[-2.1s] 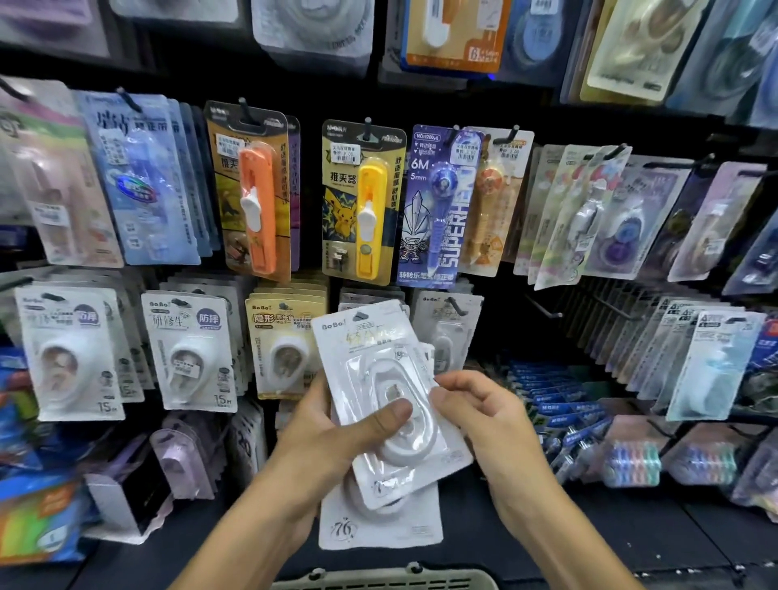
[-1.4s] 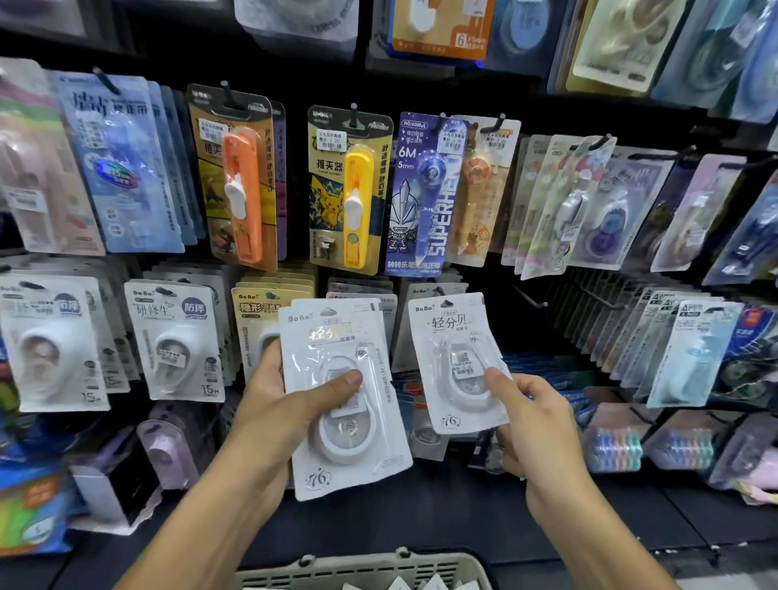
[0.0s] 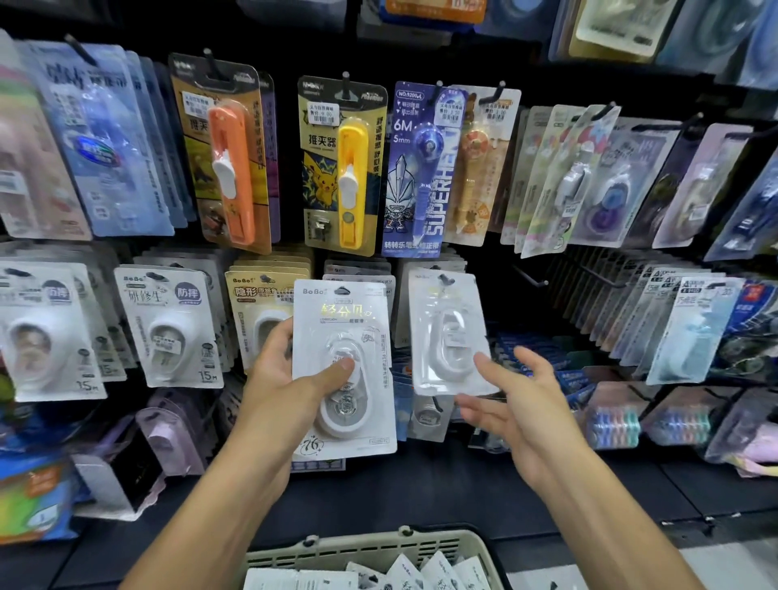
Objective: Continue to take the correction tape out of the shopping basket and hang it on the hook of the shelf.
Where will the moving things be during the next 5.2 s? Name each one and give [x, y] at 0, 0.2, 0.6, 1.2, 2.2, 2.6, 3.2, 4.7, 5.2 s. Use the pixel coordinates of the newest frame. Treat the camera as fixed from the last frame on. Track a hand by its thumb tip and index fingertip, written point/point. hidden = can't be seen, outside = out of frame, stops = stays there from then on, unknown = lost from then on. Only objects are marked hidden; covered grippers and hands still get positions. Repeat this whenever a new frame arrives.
white correction tape pack: [449, 333] [432, 314] hidden hidden hidden hidden hidden hidden hidden
white correction tape pack: [344, 369] [347, 362] [451, 335] [435, 314] [431, 308] [431, 308] [431, 308] [431, 308] hidden
white correction tape pack: hidden hidden hidden hidden outside outside outside [456, 441] [467, 339]
white correction tape pack: hidden hidden hidden hidden outside outside [299, 562] [350, 436] [348, 394]
left hand: [346, 365]/[327, 322] [345, 357]/[333, 315] [351, 365]/[347, 311] [356, 393]/[354, 332] outside outside [301, 551]/[302, 552] [356, 408]/[332, 363] [349, 364]/[323, 325]
right hand: [471, 355]/[498, 344] [402, 380]/[412, 354] [472, 343]/[469, 346] [447, 331]/[463, 332] outside outside outside/[337, 586] [474, 477]/[465, 458] [487, 360]/[483, 362]

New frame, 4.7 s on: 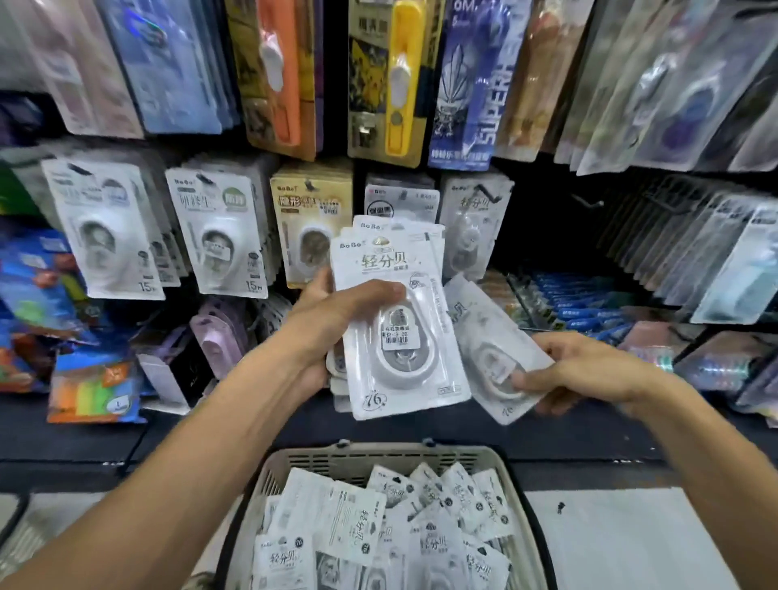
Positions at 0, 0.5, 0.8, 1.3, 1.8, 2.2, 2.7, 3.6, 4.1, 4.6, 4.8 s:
white correction tape pack: [492, 349] [515, 249] [508, 250] [484, 213] hidden hidden hidden hidden hidden hidden hidden
white correction tape pack: [396, 326] [396, 286] [399, 281] [441, 284] [511, 249] [490, 212] hidden hidden hidden hidden hidden
white correction tape pack: hidden hidden hidden [398, 298] [397, 251] [407, 261] [517, 233] [499, 213] stops
white correction tape pack: hidden hidden hidden hidden hidden hidden [400, 264] [441, 259] [504, 208] [422, 253] [434, 262]
white correction tape pack: hidden hidden hidden hidden hidden hidden hidden [392, 315] [378, 303] [375, 307] [375, 314]
left hand: [403, 300]/[376, 265] [399, 257]/[369, 226] [403, 256]/[371, 222] [436, 269]/[407, 238] [419, 263]/[391, 235] [423, 270]/[398, 241] [402, 264]/[385, 234] [424, 265]/[407, 238] [382, 251]/[391, 240] [397, 225]/[418, 235] [412, 245]/[422, 236]
right hand: [508, 383]/[500, 366] [535, 269]/[530, 272] [515, 274]/[521, 276] [471, 269]/[476, 268] [544, 239]/[535, 250] [423, 289]/[434, 272] [528, 256]/[529, 272] [461, 281]/[453, 280] [500, 265]/[507, 261] [399, 312]/[406, 292] [431, 282]/[465, 244]

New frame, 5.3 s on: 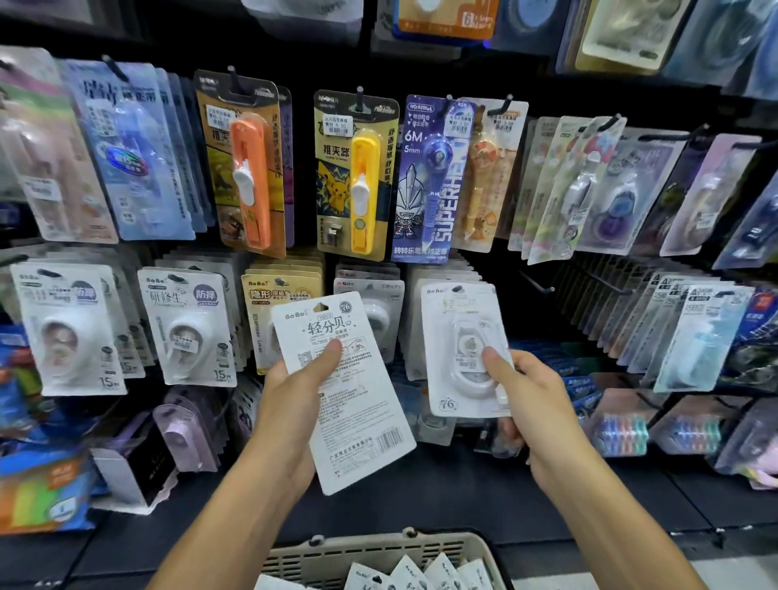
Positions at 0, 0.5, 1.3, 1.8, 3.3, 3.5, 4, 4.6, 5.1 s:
white correction tape pack: [467, 349] [447, 332] [434, 306] hidden hidden hidden hidden hidden hidden
white correction tape pack: [344, 392] [369, 382] [363, 369] [436, 339] [446, 306] stops
white correction tape pack: hidden hidden hidden hidden outside outside outside [340, 541] [302, 557]
white correction tape pack: hidden hidden hidden hidden outside outside outside outside [327, 499]
white correction tape pack: hidden hidden hidden hidden hidden hidden hidden outside [272, 517]
left hand: [341, 343]/[345, 336] [348, 329]/[393, 336] [360, 355]/[349, 336] [390, 347]/[385, 319] outside outside outside outside/[297, 575] [318, 512]/[314, 484]
right hand: [488, 348]/[480, 357] [339, 471]/[362, 372] [422, 343]/[421, 306] [451, 360]/[450, 350] outside/[342, 577] outside outside [346, 508]/[316, 530] [320, 520]/[310, 503]

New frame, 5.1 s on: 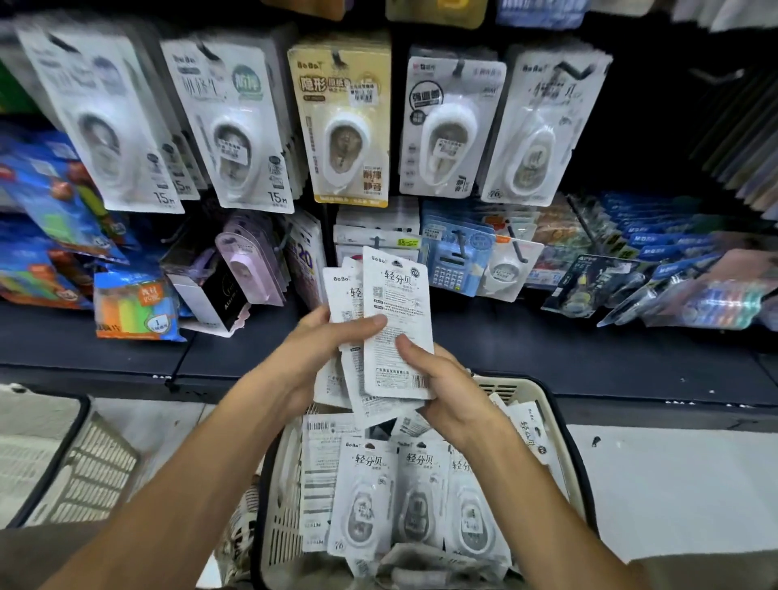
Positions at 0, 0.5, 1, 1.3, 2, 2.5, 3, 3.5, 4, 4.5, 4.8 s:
white correction tape pack: [371, 371] [440, 236] [621, 177] [619, 127] [575, 112] hidden hidden hidden hidden hidden hidden
white correction tape pack: [396, 324] [406, 263] [546, 152] [521, 126] [533, 124] [588, 141] [589, 155] [609, 82] hidden hidden hidden
white correction tape pack: [340, 335] [424, 249] [486, 207] [441, 177] [452, 175] [435, 167] [439, 163] [499, 173] [568, 172] [545, 142] [541, 166]
left hand: [388, 333]/[380, 312] [393, 193]/[433, 214] [520, 156]/[539, 180] [487, 123]/[466, 153] [500, 138]/[483, 143] [478, 128]/[458, 132] [472, 130]/[462, 133] [497, 161]/[502, 136] [451, 179]/[442, 119] [447, 216]/[439, 144] [445, 303]/[449, 267]
right hand: [388, 342]/[376, 329] [414, 255]/[425, 221] [588, 133]/[547, 148] [682, 127]/[634, 139] [589, 181]/[594, 171] [614, 149]/[579, 168] [630, 149]/[607, 177] [530, 179]/[574, 126] [597, 174]/[612, 132] [522, 216]/[528, 151] [509, 274]/[508, 234]

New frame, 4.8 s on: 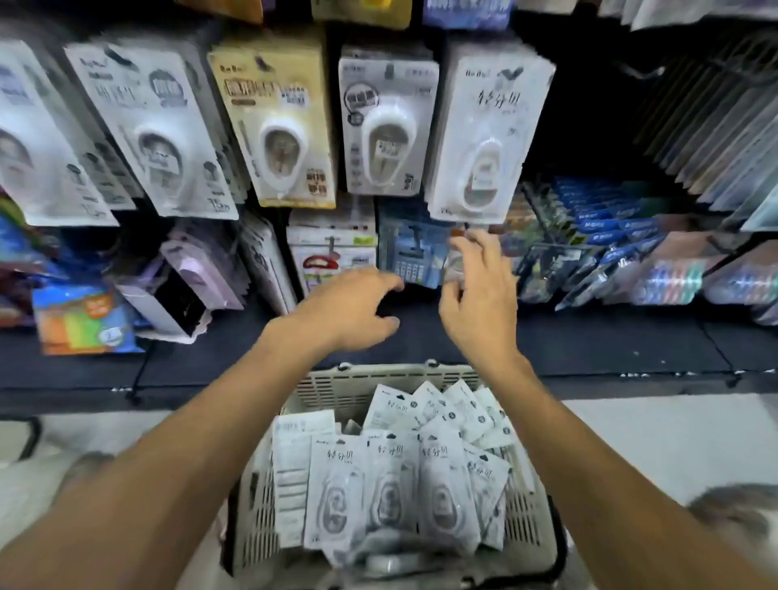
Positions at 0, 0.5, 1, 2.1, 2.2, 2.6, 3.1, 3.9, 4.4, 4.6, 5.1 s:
white correction tape pack: [447, 489] [447, 489] [440, 535] [430, 480] [429, 494] [441, 381] [626, 132] outside stops
white correction tape pack: [336, 493] [336, 493] [334, 547] [349, 520] [344, 529] [352, 441] [420, 131] [533, 114] [508, 122] [489, 127] [476, 131]
white correction tape pack: [390, 484] [390, 484] [390, 484] [391, 495] [387, 501] [386, 395] [453, 169] [556, 181] [546, 156] [530, 146] [529, 168]
white correction tape pack: hidden hidden hidden hidden hidden hidden hidden hidden hidden [522, 235] [628, 100]
left hand: [396, 320]/[399, 282] [335, 475]/[348, 449] [334, 517]/[319, 467] [365, 490]/[363, 473] [364, 494]/[363, 482] [358, 405]/[363, 407] [394, 162]/[403, 162] [452, 154]/[465, 136] [426, 136]/[442, 115] [412, 126]/[426, 108] [413, 133]/[427, 119]
right hand: [456, 287]/[453, 248] [444, 474]/[437, 452] [441, 517]/[455, 494] [427, 488]/[433, 467] [427, 502]/[427, 476] [444, 385]/[450, 362] [613, 149]/[624, 120] [550, 186]/[534, 178] [606, 149]/[516, 162] [517, 251]/[478, 206] [649, 139]/[550, 149]

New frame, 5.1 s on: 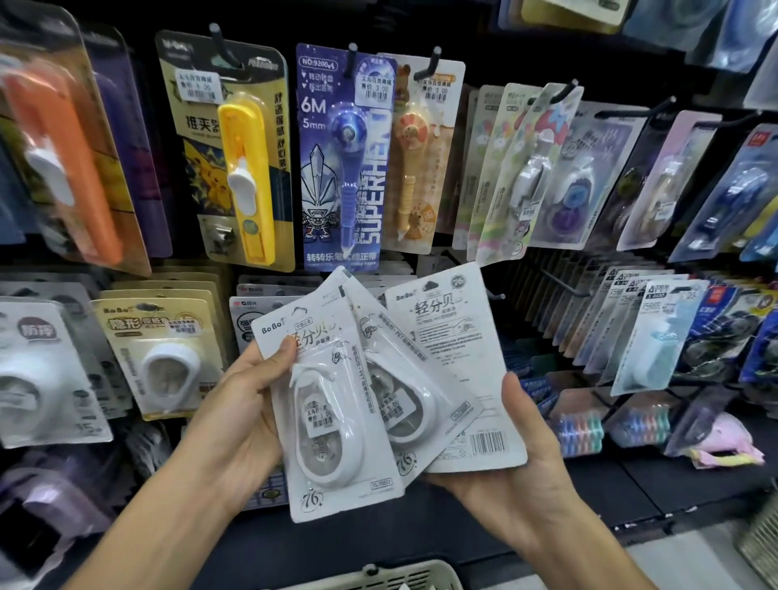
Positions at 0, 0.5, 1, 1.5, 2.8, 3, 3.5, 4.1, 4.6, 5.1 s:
white correction tape pack: [326, 408] [340, 419] [348, 419] [317, 396] [469, 377] [525, 375] [502, 358] [450, 315] hidden hidden
white correction tape pack: [407, 383] [423, 405] [420, 424] [533, 357] [459, 294] [459, 294] [459, 294] hidden hidden hidden
white correction tape pack: [459, 369] [523, 357] [460, 298] [460, 298] hidden hidden hidden hidden hidden hidden
left hand: [300, 348]/[318, 325] [326, 359]/[338, 333] [327, 356]/[331, 336] [282, 340]/[292, 320] [342, 385]/[343, 335] [341, 393]/[341, 341] [346, 395]/[347, 341] outside outside outside
right hand: [492, 382]/[425, 362] [475, 404]/[541, 337] [399, 429]/[394, 416] [569, 358]/[549, 362] [526, 383]/[530, 357] [566, 387]/[564, 369] [545, 381]/[538, 360] outside outside outside

